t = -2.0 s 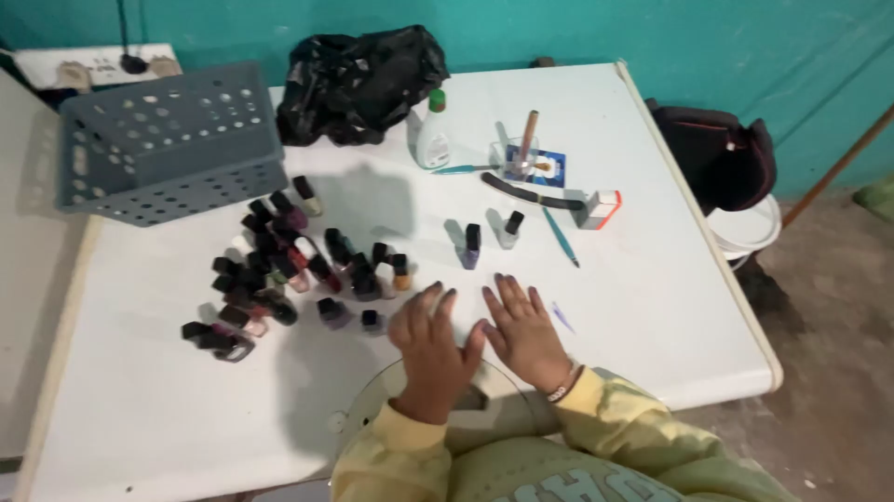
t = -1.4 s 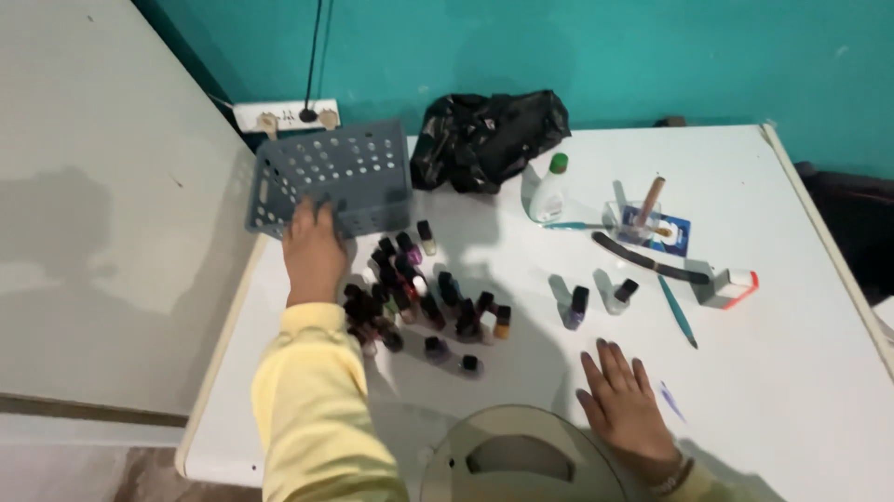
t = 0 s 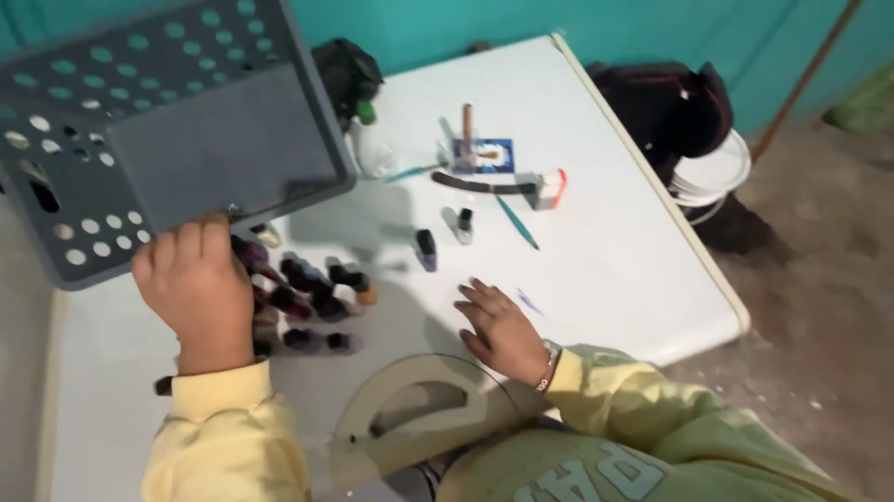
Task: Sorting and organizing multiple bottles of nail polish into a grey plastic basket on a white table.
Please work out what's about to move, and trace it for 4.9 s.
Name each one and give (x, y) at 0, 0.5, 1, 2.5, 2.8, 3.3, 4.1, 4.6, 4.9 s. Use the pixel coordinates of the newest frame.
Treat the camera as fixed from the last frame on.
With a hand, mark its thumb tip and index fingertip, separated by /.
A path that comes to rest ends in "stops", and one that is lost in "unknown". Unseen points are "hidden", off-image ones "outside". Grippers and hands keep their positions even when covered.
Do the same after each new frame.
grey plastic basket: (175, 139) (490, 257) (550, 311) (526, 309) (526, 310) (527, 309) (531, 308) (523, 309) (522, 308)
pale lavender nail polish bottle: (342, 342) (342, 342) (342, 342) (444, 293) (446, 294) (450, 295) (439, 297) stops
purple nail polish bottle: (302, 340) (302, 340) (302, 340) (302, 340) (302, 340) (302, 340) (302, 340) (295, 341) (417, 310)
left hand: (216, 246)/(223, 226) (500, 377)/(504, 349) (572, 394)/(571, 382) (455, 300)/(449, 286) (438, 297)/(434, 289) (443, 300)/(442, 270) (445, 301)/(437, 285) (297, 351)/(290, 334) (411, 325)/(390, 301)
right hand: (465, 335)/(458, 306) (563, 321)/(557, 290) (671, 275)/(621, 255) (629, 281)/(604, 266) stops

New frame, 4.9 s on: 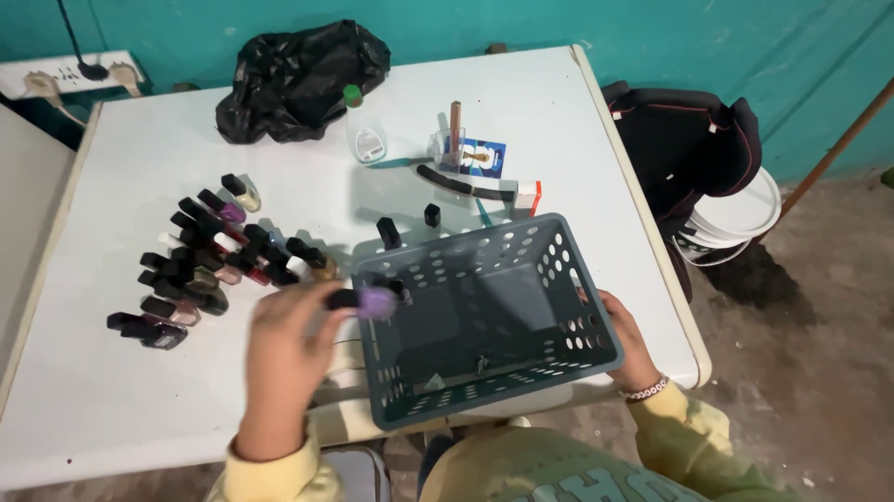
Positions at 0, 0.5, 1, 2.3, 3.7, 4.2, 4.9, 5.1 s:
grey plastic basket: (485, 318) (485, 322) (480, 322) (497, 317) (514, 323) stops
purple nail polish bottle: (366, 300) (400, 298) (404, 307) (404, 307) hidden hidden hidden hidden
pair of dark nail polish bottles: (149, 330) (149, 330) (149, 330) (151, 336) (416, 317) (489, 336) (481, 313) (470, 299)
left hand: (352, 312)/(334, 286) (396, 313)/(403, 308) (259, 288)/(234, 301) (149, 346)/(144, 321) (419, 333)/(407, 297) (465, 351)/(472, 346) (460, 338)/(464, 330) (454, 333)/(458, 320)
right hand: (598, 312)/(581, 292) (598, 314)/(599, 278) (601, 309)/(591, 281) (589, 310)/(593, 281) (550, 311)/(540, 263) (495, 359)/(489, 332) (487, 325)/(491, 311) (476, 310)/(477, 294)

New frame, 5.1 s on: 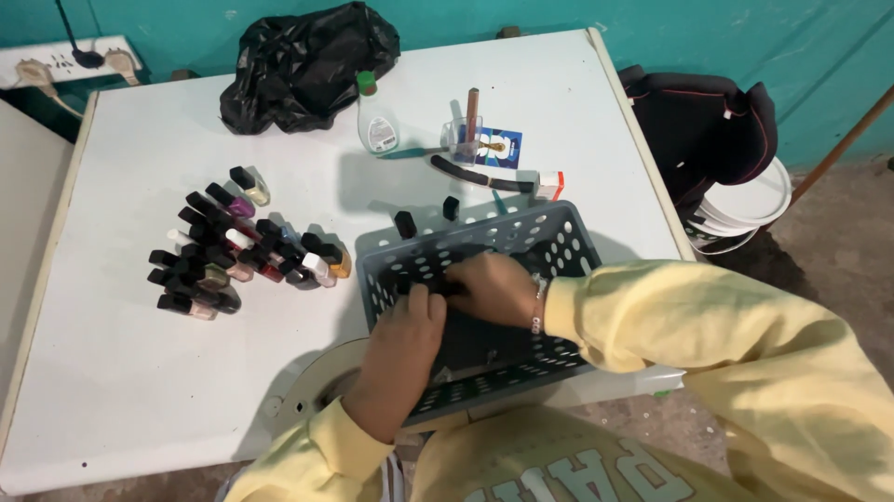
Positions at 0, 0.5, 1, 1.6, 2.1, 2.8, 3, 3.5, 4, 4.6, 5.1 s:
pair of dark nail polish bottles: (441, 289) (418, 291) (416, 307) (401, 307) (394, 301) (394, 301) (394, 301) hidden hidden hidden hidden
clear holder with brown stick: (467, 138) (467, 138) (467, 138) (467, 138) (467, 138) (472, 141) (484, 136) (558, 289) (529, 264) (516, 242) (508, 238)
left hand: (426, 322)/(429, 310) (408, 327)/(396, 285) (398, 321)/(357, 254) (404, 325)/(359, 255) (401, 328)/(359, 262) (401, 336)/(361, 271) (402, 334)/(363, 270) (422, 313)/(383, 262) (428, 320)/(394, 269) (436, 326)/(402, 268) (387, 173)/(365, 142)
right hand: (450, 299)/(452, 283) (437, 287)/(438, 269) (443, 326)/(428, 314) (443, 327)/(425, 313) (469, 175)/(471, 165) (476, 144)/(481, 138) (495, 145)/(497, 141) (586, 306)/(579, 300) (570, 286)/(562, 282) (546, 257)/(542, 254) (496, 176)/(495, 161)

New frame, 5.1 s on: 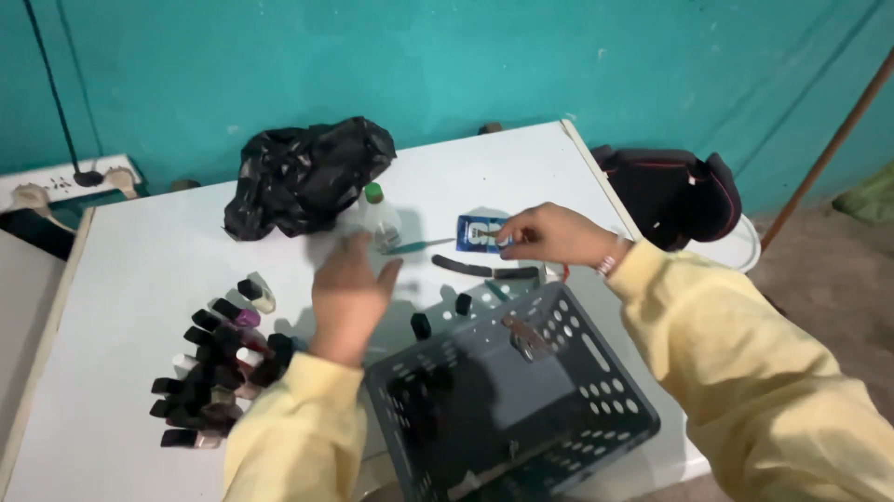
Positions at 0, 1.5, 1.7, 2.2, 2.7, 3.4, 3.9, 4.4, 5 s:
clear bottle with green cap: (381, 223) (488, 352) (490, 340) (497, 335) (503, 333) (525, 317) stops
teal manicure tool: (415, 247) (514, 201) (558, 275) (531, 305) hidden hidden hidden hidden hidden
curved black nail file: (483, 271) (483, 271) (483, 271) (483, 271) (483, 271) (478, 265) (481, 266) (536, 212) (656, 220)
teal manicure tool: (496, 291) (496, 291) (496, 291) (496, 291) (496, 291) (496, 291) (496, 291) (496, 291) (527, 294)
left hand: (400, 265)/(377, 237) (493, 355)/(478, 315) (492, 348)/(483, 318) (496, 335)/(490, 307) (496, 350)/(489, 305) (462, 305)/(452, 281) (454, 322)/(451, 294) (448, 260)/(450, 262) (502, 293)/(504, 291)
right hand: (506, 259)/(502, 244) (535, 185)/(533, 175) (572, 252)/(569, 243) (544, 301)/(544, 296) (550, 256)/(550, 243) (507, 283)/(513, 266) (521, 281)/(513, 266) (565, 218)/(564, 210) (683, 196)/(675, 191)

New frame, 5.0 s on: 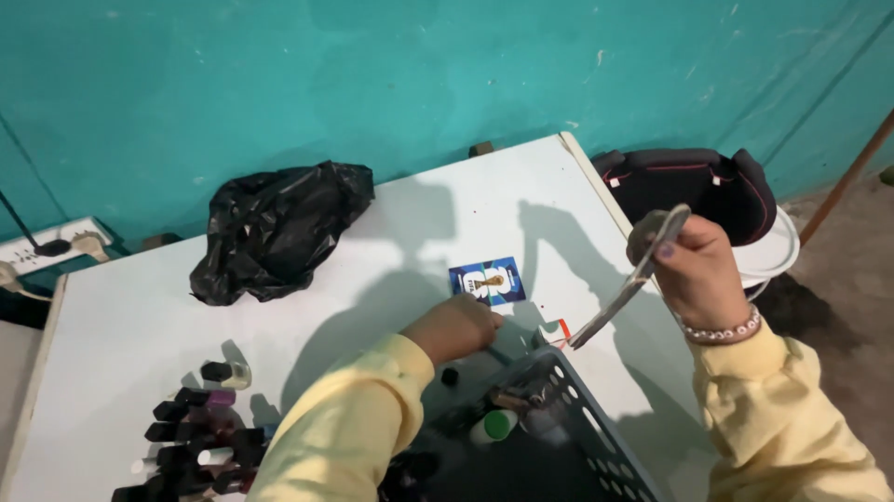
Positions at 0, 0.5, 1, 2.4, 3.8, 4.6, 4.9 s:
grey plastic basket: (520, 443) (520, 443) (520, 443) (520, 443) (520, 443) (464, 451) (471, 451)
curved black nail file: (629, 283) (535, 367) (495, 448) stops
teal manicure tool: (497, 354) (467, 316) (444, 426) hidden hidden hidden hidden
blue printed packet: (486, 282) (486, 282) (486, 282) (459, 269) (468, 227) stops
white and orange small box: (553, 335) (553, 335) (553, 335) (553, 335) (553, 335) (552, 311) (472, 450)
left hand: (482, 336)/(485, 333) (437, 302)/(440, 302) (433, 352)/(430, 341) (451, 374)/(441, 340) (408, 398)/(397, 367) (356, 435)/(332, 402) (364, 445)/(334, 407)
right hand: (664, 244)/(655, 237) (547, 368)/(544, 346) (543, 319)/(531, 289) (484, 290)/(458, 224) (550, 293)/(525, 256) (563, 309)/(547, 275) (503, 432)/(455, 404)

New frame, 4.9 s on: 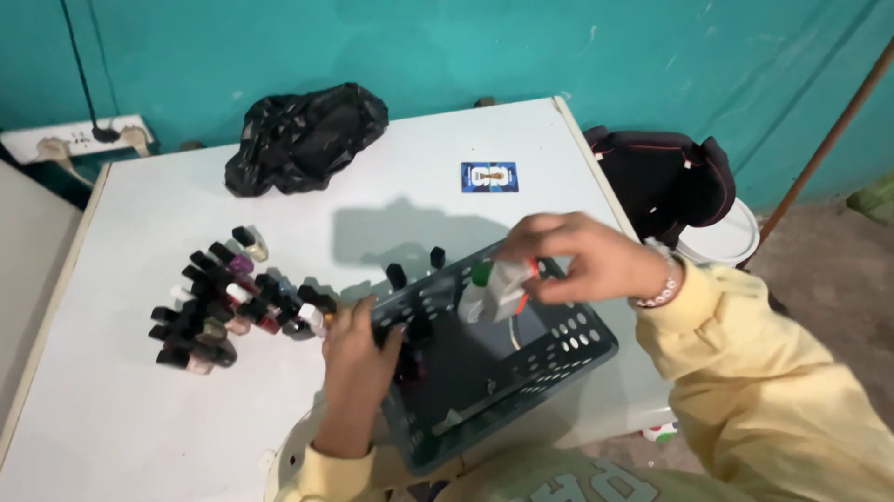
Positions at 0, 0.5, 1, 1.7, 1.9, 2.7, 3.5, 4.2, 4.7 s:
white and orange small box: (510, 287) (444, 306) (442, 311) (459, 307) (459, 307) (459, 307) (459, 307) (459, 307) hidden
pale nail polish with white cap: (313, 318) (313, 318) (313, 318) (308, 315) (308, 318) (295, 317) (361, 323) (437, 330) hidden
left hand: (399, 328)/(375, 296) (428, 335)/(420, 308) (398, 325)/(395, 306) (319, 335)/(296, 300) (322, 330)/(299, 301) (306, 322)/(288, 311) (448, 341)/(447, 326) (302, 331)/(291, 290) (295, 322)/(286, 299)
right hand: (533, 283)/(498, 256) (455, 302)/(443, 298) (449, 310)/(433, 299) (390, 279)/(407, 260) (401, 284)/(409, 266) (399, 279)/(403, 252) (515, 281)/(505, 253) (463, 292)/(449, 268) (317, 311)/(314, 282)

